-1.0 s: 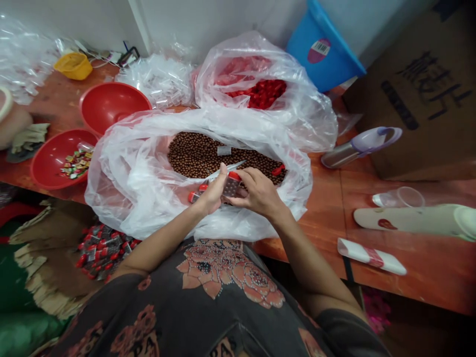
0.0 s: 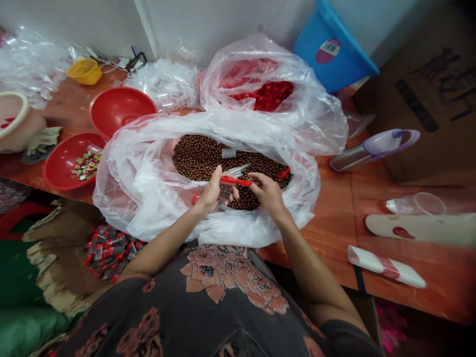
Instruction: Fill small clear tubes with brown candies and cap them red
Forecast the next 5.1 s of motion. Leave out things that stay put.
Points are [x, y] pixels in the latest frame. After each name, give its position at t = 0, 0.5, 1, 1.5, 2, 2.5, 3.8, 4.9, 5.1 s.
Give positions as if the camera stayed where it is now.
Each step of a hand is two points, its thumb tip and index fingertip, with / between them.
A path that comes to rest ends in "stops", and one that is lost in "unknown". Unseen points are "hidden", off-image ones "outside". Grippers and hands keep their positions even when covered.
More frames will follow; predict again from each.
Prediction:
red-capped clear tube of candies: [227, 188] [232, 192] [233, 194] [224, 202] [207, 207] [208, 207] [208, 207] hidden hidden
small clear tube: [229, 154] [229, 154] [229, 154] [229, 154] [231, 152] [213, 159] [232, 157] [233, 187] [233, 188]
red plastic cap: [284, 174] [284, 174] [284, 174] [284, 174] [284, 174] [278, 172] [265, 180] [243, 181] [239, 182]
left hand: [220, 164]/[240, 178] [230, 167]/[244, 187] [228, 167]/[239, 195] [229, 178]/[230, 196] [233, 156]/[231, 151] [217, 156]/[215, 152] [234, 167]/[233, 159] [239, 196]/[242, 184] [239, 197]/[243, 184]
right hand: [247, 182]/[245, 178] [237, 190]/[236, 179] [235, 196]/[235, 180] [218, 210]/[222, 184] [214, 215]/[211, 197] [281, 176]/[274, 172] [267, 177]/[273, 167] [250, 187]/[245, 175] [249, 191]/[242, 181]

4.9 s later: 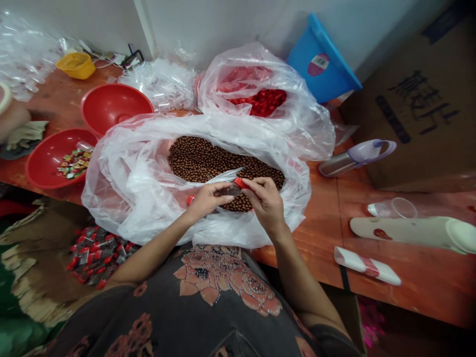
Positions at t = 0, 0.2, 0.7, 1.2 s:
right hand: [246, 190]/[242, 178] [245, 194]/[238, 184] [241, 198]/[240, 182] [250, 199]/[241, 191]

